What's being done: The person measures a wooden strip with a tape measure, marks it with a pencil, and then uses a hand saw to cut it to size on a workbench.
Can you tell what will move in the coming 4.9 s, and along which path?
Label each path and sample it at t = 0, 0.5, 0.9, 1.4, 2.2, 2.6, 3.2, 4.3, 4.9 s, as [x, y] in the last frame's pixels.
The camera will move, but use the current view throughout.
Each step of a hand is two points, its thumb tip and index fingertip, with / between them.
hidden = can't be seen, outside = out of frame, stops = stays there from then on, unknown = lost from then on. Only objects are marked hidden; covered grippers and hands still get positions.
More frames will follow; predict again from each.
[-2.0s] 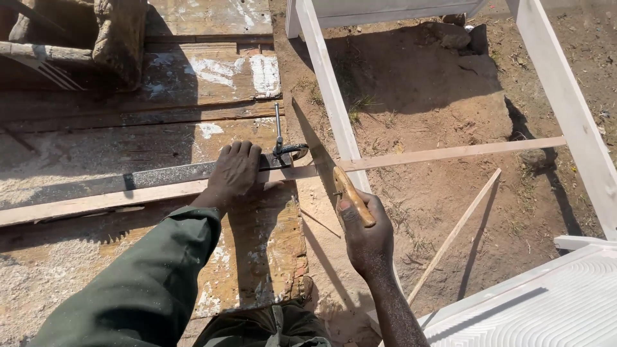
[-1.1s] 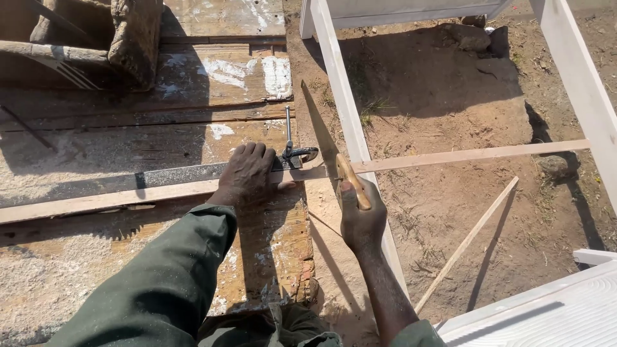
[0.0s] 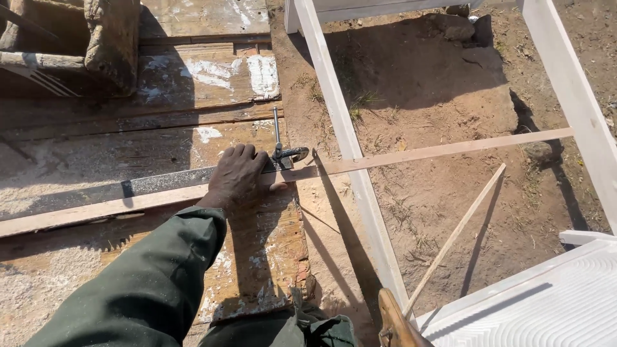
hand saw with wooden handle: [359, 260] [335, 166] [322, 146] [354, 255] [322, 147] [354, 242] [332, 174] [336, 196] [361, 268]
left hand: [280, 186]/[261, 162] [284, 184]/[266, 159] [272, 179]/[260, 161] [282, 187]/[265, 159] [277, 182]/[260, 160] [285, 185]/[266, 160] [288, 190]/[267, 163] [281, 184]/[263, 162] [263, 171]/[264, 160]
right hand: [367, 278]/[372, 258] [345, 193]/[354, 187] [326, 180]/[336, 176] [377, 307]/[379, 283] [333, 187]/[340, 178] [372, 285]/[374, 270] [342, 206]/[348, 192] [343, 238]/[348, 225] [380, 308]/[387, 276]

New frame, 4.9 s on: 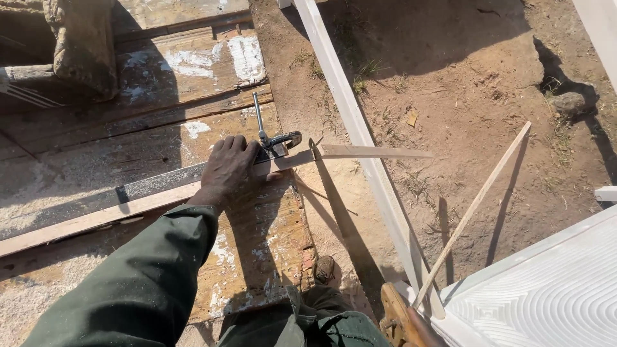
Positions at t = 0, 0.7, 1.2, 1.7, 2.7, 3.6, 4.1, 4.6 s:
hand saw with wooden handle: [361, 253] [358, 255] [313, 174] [324, 172] [228, 238] [204, 256] stops
red pencil: [8, 153] [8, 153] [8, 153] [8, 153] [8, 153] outside outside [356, 147]
left hand: [252, 162]/[251, 149] [273, 175]/[249, 147] [258, 163]/[249, 152] [218, 193]/[209, 164] outside outside outside outside
right hand: [380, 295]/[387, 260] [401, 320]/[404, 286] [319, 182]/[315, 176] [318, 174]/[313, 179] [136, 326]/[143, 316] outside outside [327, 157]/[324, 167]

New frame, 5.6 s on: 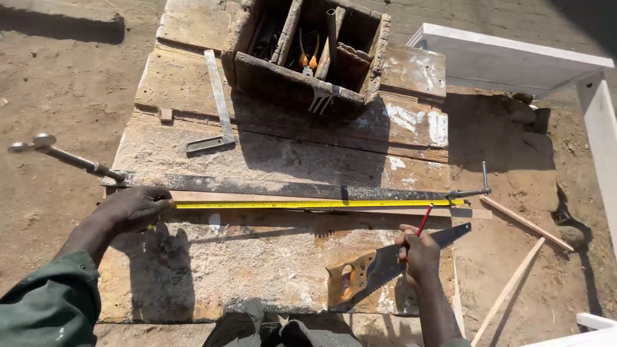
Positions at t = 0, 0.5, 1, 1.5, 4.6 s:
long pale wooden strip: [299, 200] [299, 200] [300, 201] [309, 199] [296, 251]
yellow and black tape measure: [193, 214] [183, 208] [188, 204] [209, 209] [165, 310]
red pencil: [472, 226] [423, 223] [426, 206] hidden [467, 234]

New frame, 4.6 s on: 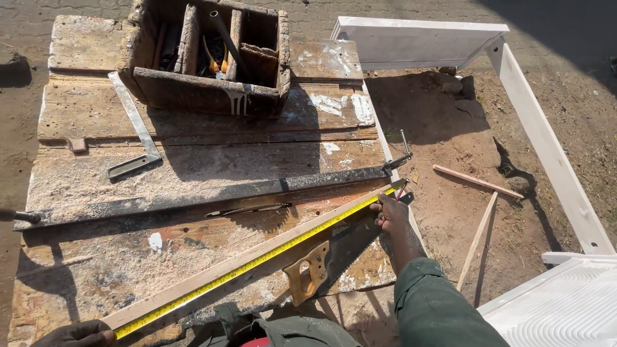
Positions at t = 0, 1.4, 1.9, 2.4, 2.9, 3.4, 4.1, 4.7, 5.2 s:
long pale wooden strip: [253, 253] [296, 236] [282, 242] [275, 242] [277, 246] [277, 246] [275, 244] [265, 256] [265, 256]
yellow and black tape measure: [96, 339] outside outside outside outside outside outside outside [100, 264]
red pencil: [399, 193] [176, 275] [104, 306] [53, 338] [55, 346] [52, 346] [57, 342] [98, 322] [232, 276]
left hand: [89, 321]/[90, 333] outside outside outside outside outside outside [98, 330]/outside [146, 229]/[138, 249]
right hand: [380, 192]/[380, 200] [149, 292]/[146, 290] [73, 325]/[64, 327] outside outside outside outside outside [206, 282]/[208, 284]

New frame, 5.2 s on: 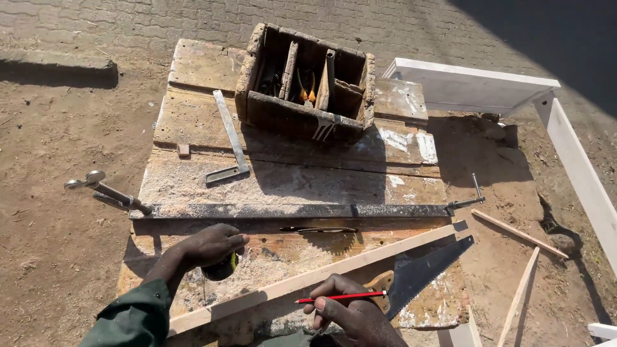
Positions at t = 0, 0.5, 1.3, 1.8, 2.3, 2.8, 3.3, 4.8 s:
long pale wooden strip: [313, 277] [313, 277] [304, 272] [348, 194] [502, 152] [322, 272] [335, 261] [304, 289]
yellow and black tape measure: [220, 265] [190, 173] stops
red pencil: [342, 297] [354, 301] [319, 278] [393, 231] [390, 263] [387, 285] [372, 313] [515, 252]
metal try square: [233, 143] [236, 140] [242, 166] [226, 170] [185, 181] [356, 233] [366, 266] [418, 285]
left hand: [251, 239]/[239, 256] [232, 173]/[233, 169] [245, 196]/[236, 189] unknown
right hand: [321, 298]/[316, 300] [347, 293]/[334, 296] [322, 271]/[331, 271] [376, 217]/[400, 205] outside [327, 268]/[324, 281] [329, 326]/[327, 338] [456, 256]/[439, 249]

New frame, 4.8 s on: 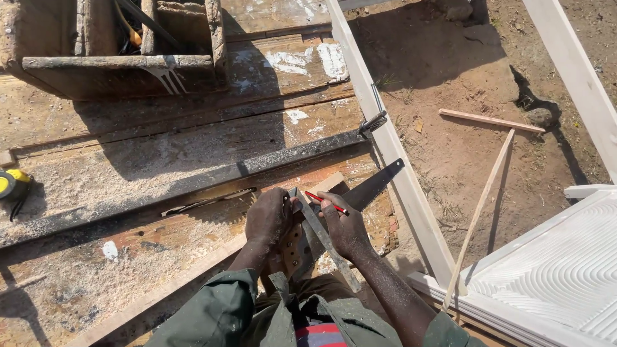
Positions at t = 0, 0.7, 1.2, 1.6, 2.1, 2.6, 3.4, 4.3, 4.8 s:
hand saw with wooden handle: [355, 198] [355, 198] [355, 198] [331, 220] [342, 226] [402, 189] [409, 167] [409, 163] [410, 180]
long pale wooden strip: [202, 267] [208, 261] [252, 238] [252, 238] [252, 238] [279, 224] [320, 201] [316, 189] [323, 184]
red pencil: [326, 202] [345, 207] [387, 179] [10, 148] [52, 157] [79, 200] hidden hidden hidden
metal try square: [320, 231] [321, 233] [263, 120] [35, 115] [64, 145] stops
left hand: [296, 200]/[283, 197] [296, 199]/[285, 196] [276, 177]/[282, 187] [99, 171]/[80, 154] [124, 175]/[103, 163] unknown
right hand: [326, 200]/[317, 194] [339, 199]/[328, 206] [374, 163]/[369, 173] [276, 260]/[270, 248] [267, 260]/[272, 259] [451, 230]/[444, 211] [555, 215]/[540, 194] [525, 176]/[516, 165] [533, 193]/[523, 183]

